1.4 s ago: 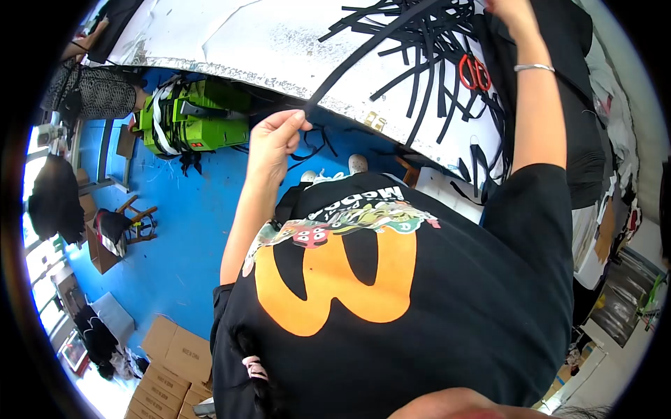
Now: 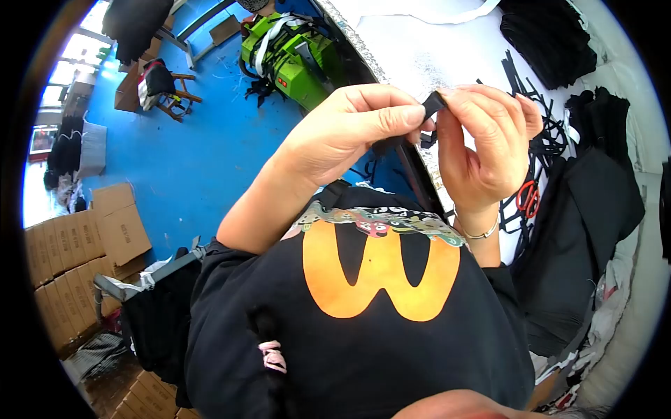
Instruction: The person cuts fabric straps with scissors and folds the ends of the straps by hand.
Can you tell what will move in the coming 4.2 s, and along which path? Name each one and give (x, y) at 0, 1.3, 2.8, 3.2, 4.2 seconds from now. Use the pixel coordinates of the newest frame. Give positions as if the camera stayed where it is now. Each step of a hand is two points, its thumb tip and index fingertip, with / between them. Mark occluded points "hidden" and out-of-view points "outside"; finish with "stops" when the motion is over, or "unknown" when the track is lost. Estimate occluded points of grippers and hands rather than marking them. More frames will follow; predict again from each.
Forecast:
long black fabric strap: (432, 105) (432, 111) (471, 82) (484, 93) (523, 127)
left hand: (410, 113)/(427, 114) (428, 117)/(429, 113) (408, 89)/(417, 80) (473, 101)/(478, 78) (509, 127)/(518, 123)
right hand: (445, 105)/(447, 97) (434, 119)/(439, 109) (501, 57)/(492, 61) (505, 99)/(485, 100) (538, 123)/(525, 133)

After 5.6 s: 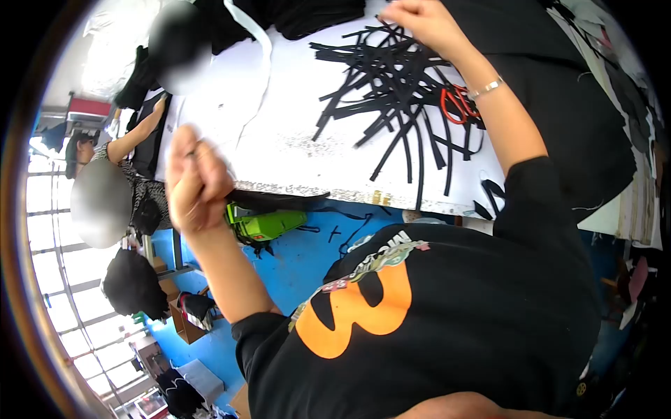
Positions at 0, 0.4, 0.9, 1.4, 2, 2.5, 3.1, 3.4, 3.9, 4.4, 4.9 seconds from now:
red-handled scissors: (455, 102) (455, 102) (455, 95) (444, 143) stops
long black fabric strap: (193, 155) (236, 255) (304, 185) (322, 197) (324, 200) (302, 185) (317, 162) (339, 220) (295, 251) (293, 244) (303, 244)
left hand: (189, 159)/(189, 146) (136, 299)/(138, 298) (302, 187)/(302, 175) (318, 183)/(321, 171) (319, 230)/(329, 239) (288, 238)/(296, 236) (271, 232)/(275, 228) (270, 252)/(274, 247) (287, 253)/(290, 246) (286, 247)/(284, 240) (296, 248)/(301, 241)
right hand: (386, 14)/(384, 14) (403, 40)/(407, 34) (463, 96)/(467, 84) (445, 134)/(451, 115) (333, 149)/(337, 151) outside outside (476, 139)/(489, 124) (299, 257)/(303, 248) (301, 248)/(305, 244) (309, 241)/(307, 240)

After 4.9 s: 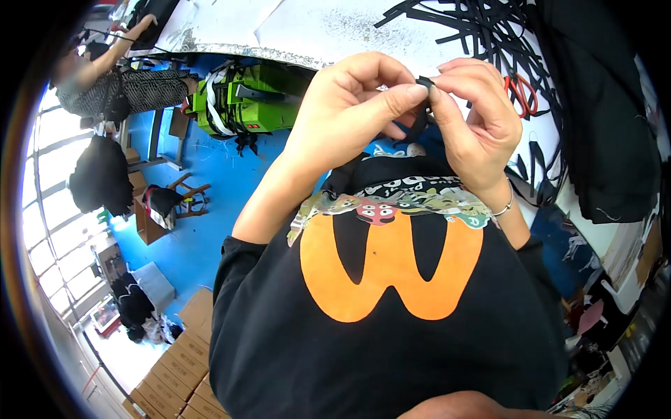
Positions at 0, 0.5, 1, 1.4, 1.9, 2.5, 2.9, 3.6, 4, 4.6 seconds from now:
long black fabric strap: (423, 94) (418, 98) (410, 108) (423, 88) (330, 71) (294, 91) (318, 168) (360, 179) (271, 158) (225, 82)
left hand: (415, 93)/(417, 90) (404, 96)/(400, 85) (400, 102)/(405, 89) (430, 104)/(434, 115) (140, 59)/(135, 63) (84, 135)/(89, 139) (83, 232)/(84, 234) (107, 209)/(109, 199) (94, 184)/(96, 177) (183, 62)/(201, 60)
right hand: (428, 94)/(434, 89) (422, 99)/(425, 89) (415, 112)/(420, 104) (434, 94)/(433, 85) (425, 123)/(417, 119) (438, 120)/(441, 132) (519, 142)/(521, 152) (553, 173)/(553, 177) (489, 183)/(487, 183) (515, 89)/(521, 88)

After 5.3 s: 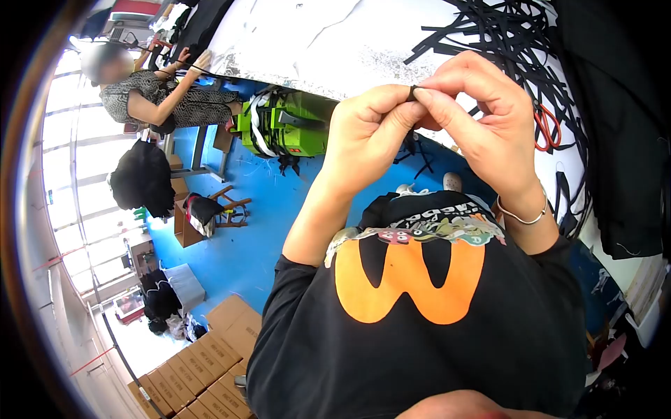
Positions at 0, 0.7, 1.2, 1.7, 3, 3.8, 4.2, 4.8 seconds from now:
red-handled scissors: (545, 126) (539, 123) (562, 143) (480, 174) (498, 152) (559, 111) stops
long black fabric strap: (413, 94) (355, 108) (353, 71) (397, 42) (342, 91) (334, 121) (368, 111) (431, 112)
left hand: (418, 103)/(428, 103) (274, 58)/(305, 49) outside unknown
right hand: (428, 102)/(428, 92) (543, 125)/(549, 121) (563, 136)/(550, 149) (497, 153)/(477, 196) (530, 152)/(501, 174) (416, 97)/(412, 58) (377, 108)/(372, 107) (455, 95)/(441, 95)

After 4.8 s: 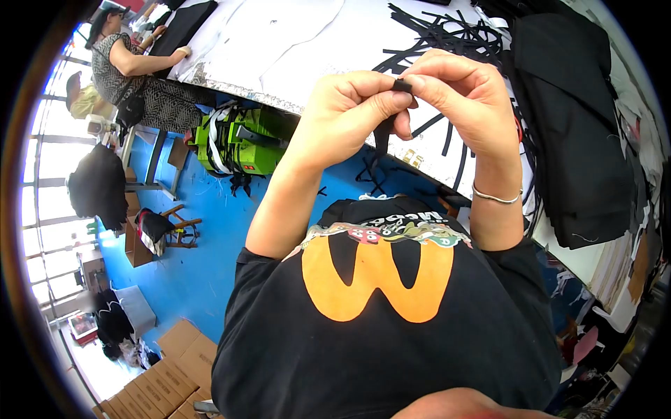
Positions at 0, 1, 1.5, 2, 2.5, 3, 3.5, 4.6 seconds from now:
long black fabric strap: (396, 96) (334, 107) (353, 91) (387, 60) (393, 60) (403, 64) (425, 67) (375, 158)
left hand: (405, 97)/(411, 103) (326, 64)/(338, 67) (364, 84)/(376, 95) (331, 140)/(346, 143) (313, 139)/(322, 130) (302, 134)/(311, 128) (306, 129)/(311, 125) (344, 129)/(357, 119)
right hand: (417, 79)/(405, 82) (545, 25)/(544, 26) (370, 30)/(379, 43) unknown

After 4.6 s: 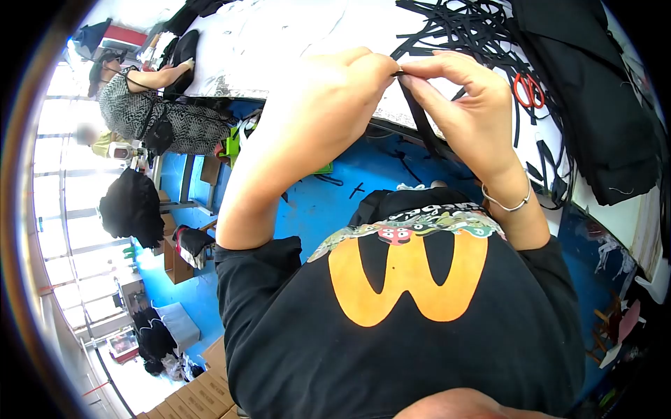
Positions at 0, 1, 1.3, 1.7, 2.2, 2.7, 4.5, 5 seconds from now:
long black fabric strap: (411, 100) (438, 76) (440, 71) (436, 71) (431, 72) (432, 79) hidden (325, 42)
left hand: (379, 77)/(388, 67) (426, 81)/(432, 73) (431, 76)/(432, 65) (428, 73)/(423, 62) (427, 79)/(420, 68) (431, 82)/(420, 71) unknown
right hand: (414, 81)/(412, 70) (451, 76)/(451, 63) (449, 72)/(448, 59) (443, 71)/(441, 60) (439, 73)/(438, 62) (444, 82)/(440, 71) unknown

